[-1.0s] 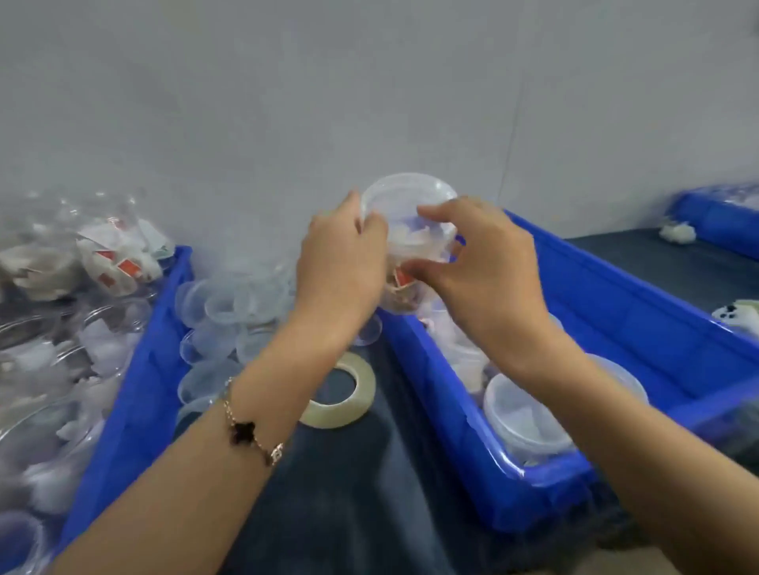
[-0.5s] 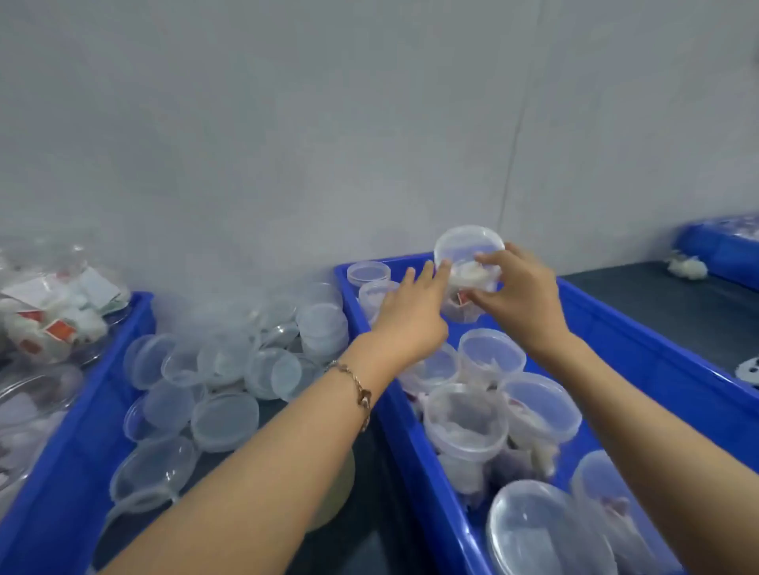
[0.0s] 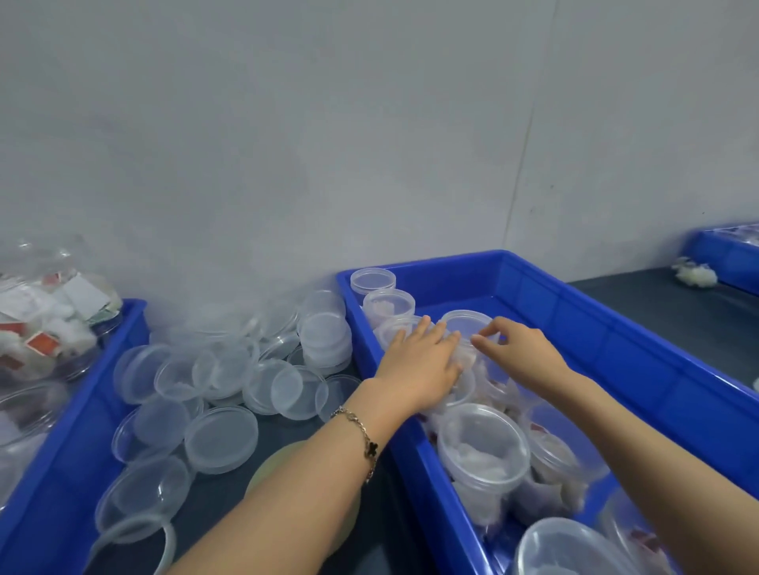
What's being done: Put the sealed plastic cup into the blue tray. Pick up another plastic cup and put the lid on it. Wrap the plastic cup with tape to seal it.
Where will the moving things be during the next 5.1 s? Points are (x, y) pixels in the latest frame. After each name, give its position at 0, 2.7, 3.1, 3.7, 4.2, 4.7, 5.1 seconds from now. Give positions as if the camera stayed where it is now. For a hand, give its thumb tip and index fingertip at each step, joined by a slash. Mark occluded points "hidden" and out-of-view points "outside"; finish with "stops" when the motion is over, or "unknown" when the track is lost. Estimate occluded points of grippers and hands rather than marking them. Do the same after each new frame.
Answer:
clear plastic cup with white packets: hidden (191, 561) (178, 569) (175, 572) outside (175, 560) outside
round translucent lid: (221, 439) (221, 439) (211, 436) (233, 460) (136, 553) (165, 533) (160, 552)
right hand: (470, 336)/(480, 338) outside/(230, 547) (217, 454)/(218, 435) (246, 406)/(243, 432) outside/(56, 555) outside/(137, 497) outside/(86, 531)

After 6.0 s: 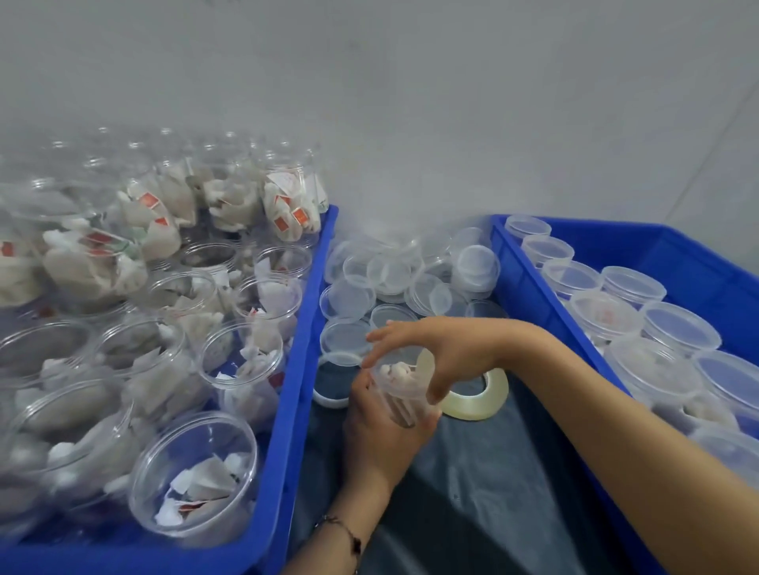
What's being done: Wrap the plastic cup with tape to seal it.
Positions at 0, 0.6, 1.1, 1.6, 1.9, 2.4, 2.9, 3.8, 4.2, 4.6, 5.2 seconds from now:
roll of clear yellowish tape: (465, 382) (465, 382) (465, 382) (471, 380) (497, 421) (511, 436) (509, 439) (518, 435) (543, 388) (545, 386) (533, 385)
left hand: (442, 412)/(371, 363) (439, 411)/(388, 367) (437, 410)/(386, 359) (443, 417)/(370, 359) (437, 416)/(355, 362) (450, 435)/(442, 408) (451, 432)/(458, 436) (366, 383)/(363, 380) (357, 391)/(360, 388) (359, 391)/(361, 386) (348, 382)/(350, 376)
right hand: (431, 402)/(358, 366) (354, 379)/(344, 348) (362, 380)/(352, 336) (438, 417)/(447, 382) (466, 464)/(492, 457) (499, 461)/(507, 462) (491, 465)/(504, 468) (508, 443)/(531, 450) (512, 402)/(544, 418) (513, 402)/(544, 413) (502, 397)/(534, 409)

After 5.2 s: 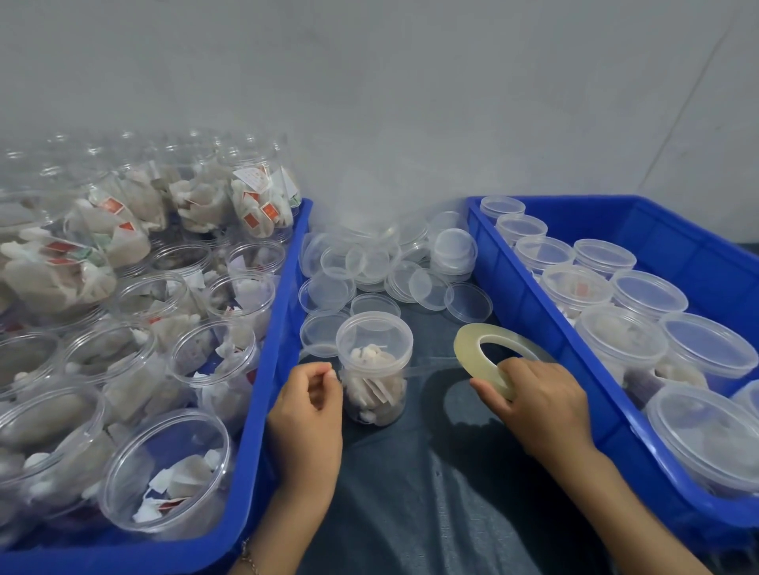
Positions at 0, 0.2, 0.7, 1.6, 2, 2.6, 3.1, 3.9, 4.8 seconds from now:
clear plastic cup with white packets: (375, 370) (375, 370) (375, 371) (390, 377) (395, 377) (396, 377) (401, 366) (395, 372) (392, 382)
round translucent lid: (374, 341) (374, 341) (375, 341) (382, 340) (391, 343) (393, 345) (398, 339) (389, 343) (387, 348)
roll of clear yellowish tape: (505, 360) (505, 359) (506, 352) (464, 311) (448, 309) (415, 294) (448, 308) (414, 308) (432, 303)
left hand: (324, 372)/(325, 365) (338, 376)/(313, 338) (341, 368)/(344, 332) (404, 367)/(400, 333) (365, 385)/(408, 352) (368, 379)/(407, 343) (448, 351)/(395, 296) (422, 359)/(410, 305) (388, 373)/(422, 320)
right hand: (476, 374)/(509, 383) (479, 373)/(509, 382) (478, 366)/(512, 377) (428, 331)/(456, 312) (418, 336)/(446, 319) (413, 307)/(410, 297) (436, 324)/(436, 313) (403, 319)/(402, 298) (447, 338)/(447, 326)

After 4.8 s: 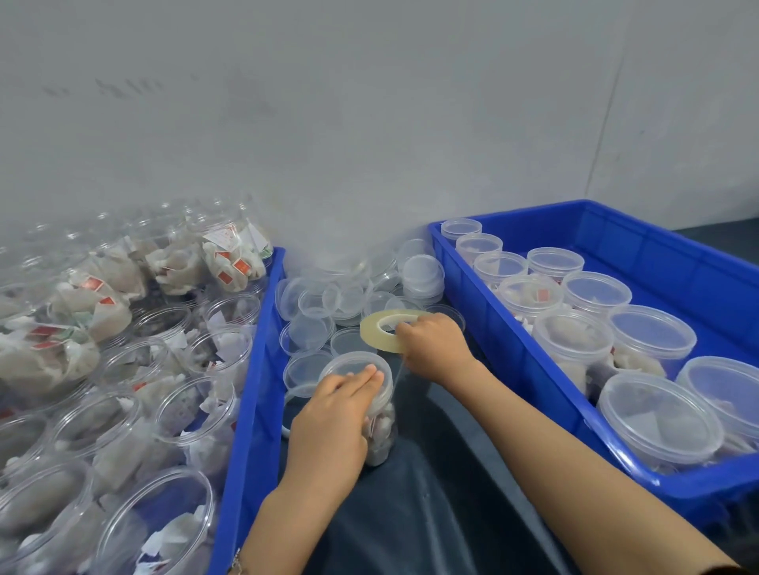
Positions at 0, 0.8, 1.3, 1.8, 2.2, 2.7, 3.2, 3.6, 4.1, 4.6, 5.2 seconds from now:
roll of clear yellowish tape: (401, 330) (391, 340) (441, 326) (441, 344) (436, 350) (408, 357) (400, 344) (393, 343) (412, 354) (430, 364) (434, 375)
left hand: (362, 404)/(386, 348) (410, 370)/(364, 329) (394, 369)/(369, 349) (397, 371)/(371, 350) (395, 370)/(371, 349) (390, 366)/(361, 350) (386, 358)/(358, 344) (382, 352)/(356, 343) (406, 372)/(380, 349) (392, 348)/(379, 346) (331, 374)/(327, 370)
right hand: (421, 361)/(417, 349) (394, 351)/(395, 343) (395, 364)/(405, 316) (399, 379)/(408, 332) (399, 366)/(398, 337) (387, 363)/(386, 347) (379, 345)/(386, 334) (378, 339)/(388, 338) (397, 321)/(404, 329) (399, 379)/(403, 370) (371, 421)/(390, 341)

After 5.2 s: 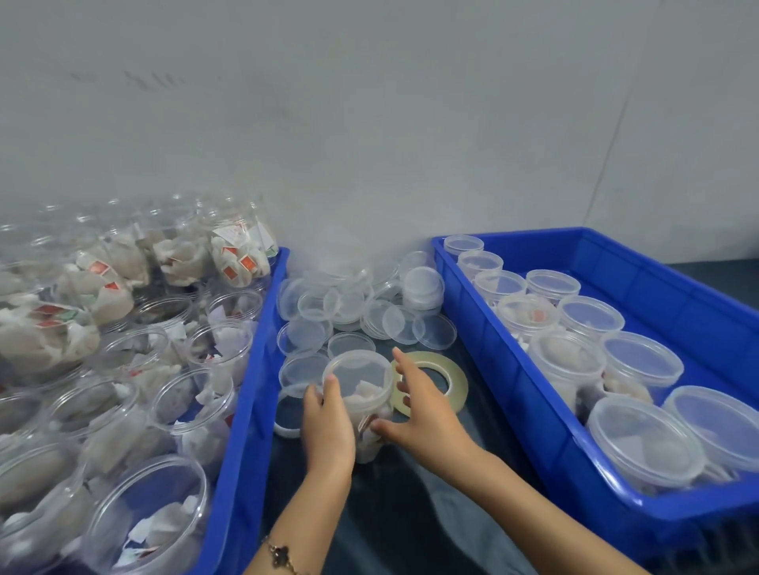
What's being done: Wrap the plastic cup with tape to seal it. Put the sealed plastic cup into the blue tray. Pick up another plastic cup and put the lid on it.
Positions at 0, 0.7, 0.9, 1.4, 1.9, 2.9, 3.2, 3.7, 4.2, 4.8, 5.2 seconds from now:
clear plastic cup with white packets: (359, 405) (492, 193) (535, 194) (526, 248) (524, 269) stops
round translucent lid: (358, 378) (501, 170) (541, 173) (528, 233) (524, 261) stops
clear plastic cup with white packets: hidden hidden hidden hidden hidden outside outside outside outside outside (208, 256)
left hand: (329, 376)/(324, 372) (492, 162)/(468, 156) (521, 182)/(510, 151) (503, 263)/(512, 230) (470, 278)/(478, 266) (346, 477)/(353, 490) (346, 458)/(349, 434) (329, 454)/(327, 413) outside outside (214, 278)/(117, 261)
right hand: (365, 425)/(389, 347) (471, 210)/(505, 144) (518, 207)/(543, 153) (513, 258)/(529, 225) (510, 257)/(524, 249) (360, 485)/(363, 444) (351, 436)/(350, 404) (334, 427)/(322, 413) outside outside (186, 323)/(223, 250)

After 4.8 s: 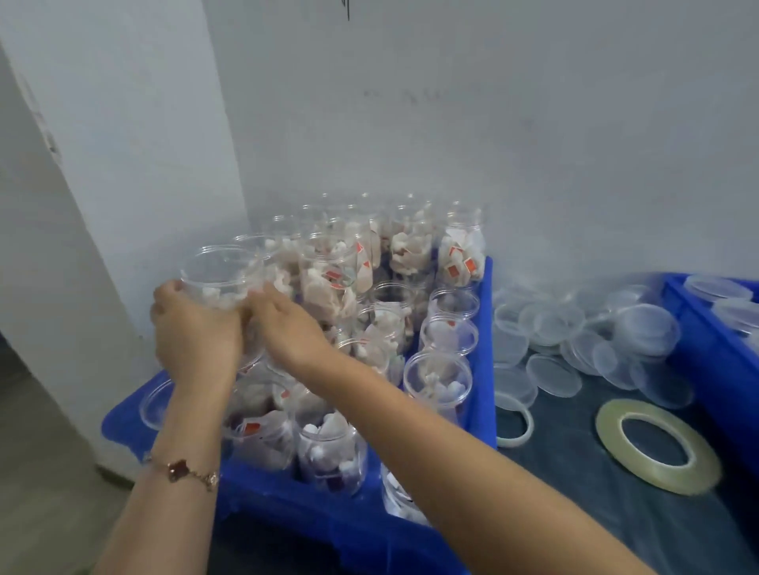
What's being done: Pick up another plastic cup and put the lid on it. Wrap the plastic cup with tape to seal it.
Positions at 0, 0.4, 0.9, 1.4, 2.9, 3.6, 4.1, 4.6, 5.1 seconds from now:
roll of clear yellowish tape: (657, 445) (657, 445) (657, 445) (657, 445) (657, 445) (657, 445) (655, 442) (716, 516) (715, 522)
clear plastic cup with white packets: (222, 296) (486, 257) (616, 431) (595, 439) (582, 440) (585, 445) (584, 421) (589, 426) (589, 426)
round translucent lid: (663, 384) (663, 384) (663, 384) (661, 378) (605, 412) (603, 414) (585, 400) stops
left hand: (244, 292)/(175, 281) (565, 284)/(456, 251) (693, 467)/(592, 397) (656, 476)/(565, 421) (627, 473)/(568, 424) (620, 469)/(580, 429) (638, 443)/(530, 402) (646, 475)/(621, 451) (638, 492)/(647, 496)
right hand: (253, 293)/(242, 320) (562, 323)/(586, 259) (647, 487)/(667, 440) (664, 390)/(653, 395) (572, 412)/(580, 367) (565, 407)/(559, 386) (638, 467)/(646, 438) (682, 562)/(712, 556) (686, 565)/(717, 556)

